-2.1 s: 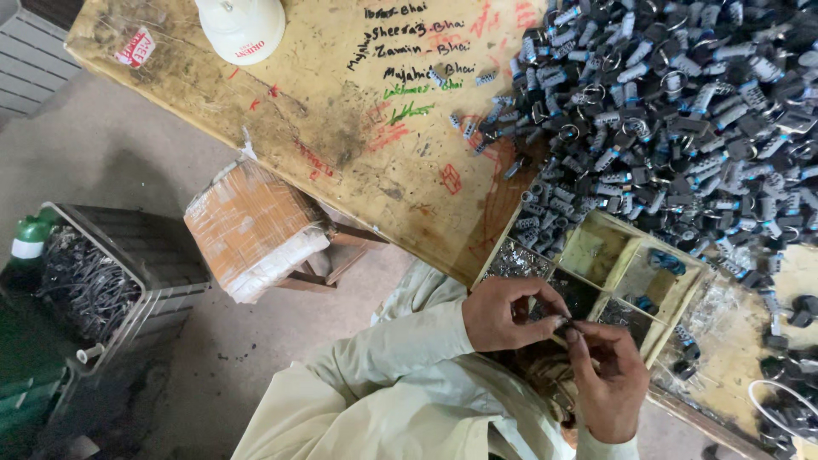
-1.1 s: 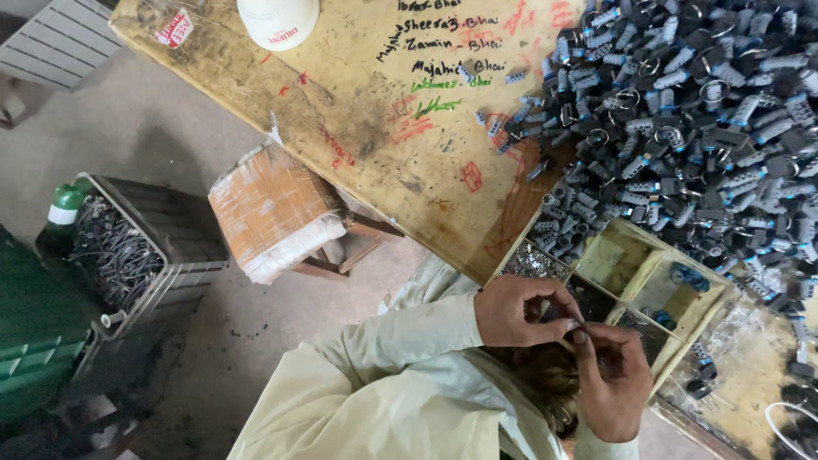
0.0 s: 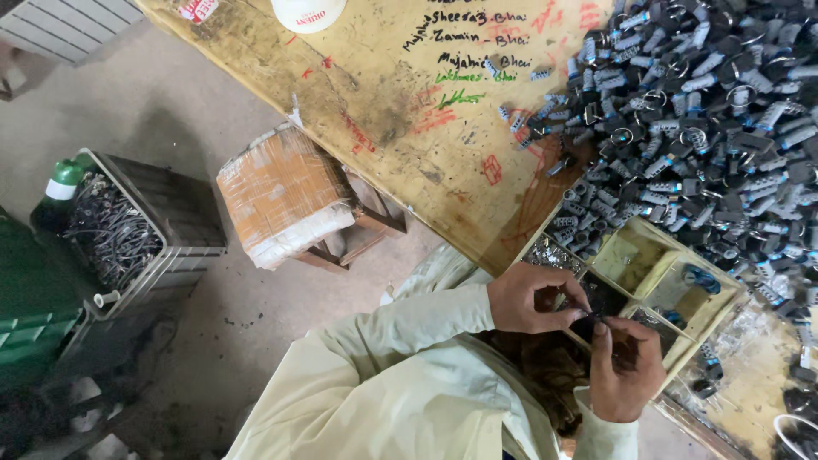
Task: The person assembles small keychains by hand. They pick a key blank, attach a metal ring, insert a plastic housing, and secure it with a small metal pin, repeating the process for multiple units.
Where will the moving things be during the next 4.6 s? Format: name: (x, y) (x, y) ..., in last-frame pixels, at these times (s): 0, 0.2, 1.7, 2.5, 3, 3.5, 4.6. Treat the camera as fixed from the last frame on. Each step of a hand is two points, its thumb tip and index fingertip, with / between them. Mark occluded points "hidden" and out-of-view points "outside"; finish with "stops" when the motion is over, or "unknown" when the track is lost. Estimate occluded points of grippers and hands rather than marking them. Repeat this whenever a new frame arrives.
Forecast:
grey lock cylinder housing: (592, 321) (594, 316) (585, 304) (579, 305) (580, 317) (580, 317) (602, 311)
left hand: (573, 318)/(580, 305) (577, 314)/(584, 301) (570, 300)/(576, 290) (575, 303)/(584, 295) (568, 312)/(572, 308) (578, 310)/(585, 307) (596, 310)/(604, 303)
right hand: (601, 327)/(613, 322) (605, 323)/(616, 321) (596, 312)/(606, 308) (581, 320)/(587, 315) (585, 330)/(583, 321) (584, 329)/(585, 323) (643, 321)/(651, 315)

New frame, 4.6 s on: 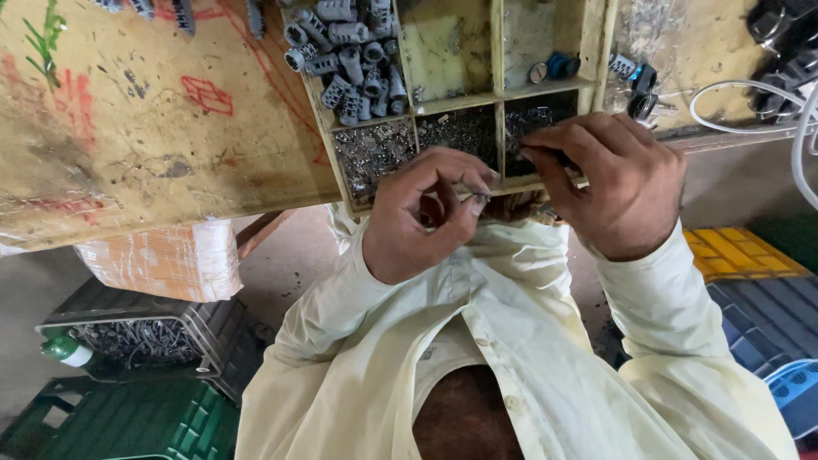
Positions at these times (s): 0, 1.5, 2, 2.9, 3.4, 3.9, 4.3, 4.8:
grey lock cylinder housing: (478, 199) (426, 223) (346, 218) (475, 199) (460, 204) (455, 185) (469, 222) (485, 188)
left hand: (471, 204)/(473, 188) (416, 238)/(415, 219) (347, 222)/(358, 209) (430, 221)/(431, 204) (452, 223)/(429, 205) (449, 196)/(432, 179) (453, 233)/(470, 191) (475, 214)/(487, 168)
right hand: (540, 147)/(541, 137) (453, 226)/(437, 222) (368, 210)/(355, 218) (509, 195)/(514, 174) (477, 201)/(473, 184) (477, 193)/(467, 175) (474, 229)/(490, 225) (572, 84)/(585, 66)

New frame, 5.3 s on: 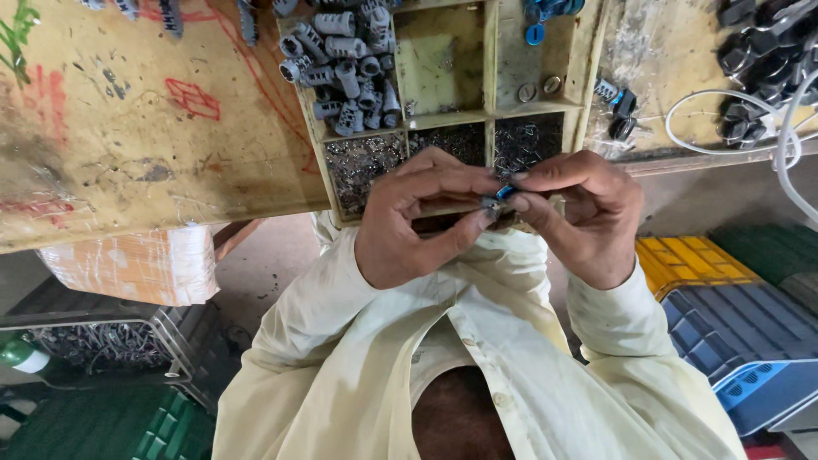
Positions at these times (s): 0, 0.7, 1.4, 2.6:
grey lock cylinder housing: (491, 204) (505, 234) (497, 227) hidden
small blue cap: (505, 193) (515, 237) (504, 228) hidden
black keys on a ring with grey and blue cylinder: (621, 110) (621, 110) (540, 202) hidden
left hand: (481, 223)/(491, 183) (507, 252)/(519, 216) (488, 241)/(502, 221) (387, 206)/(377, 191)
right hand: (521, 206)/(532, 184) (624, 140)/(652, 121) (532, 233)/(571, 213) (458, 186)/(465, 171)

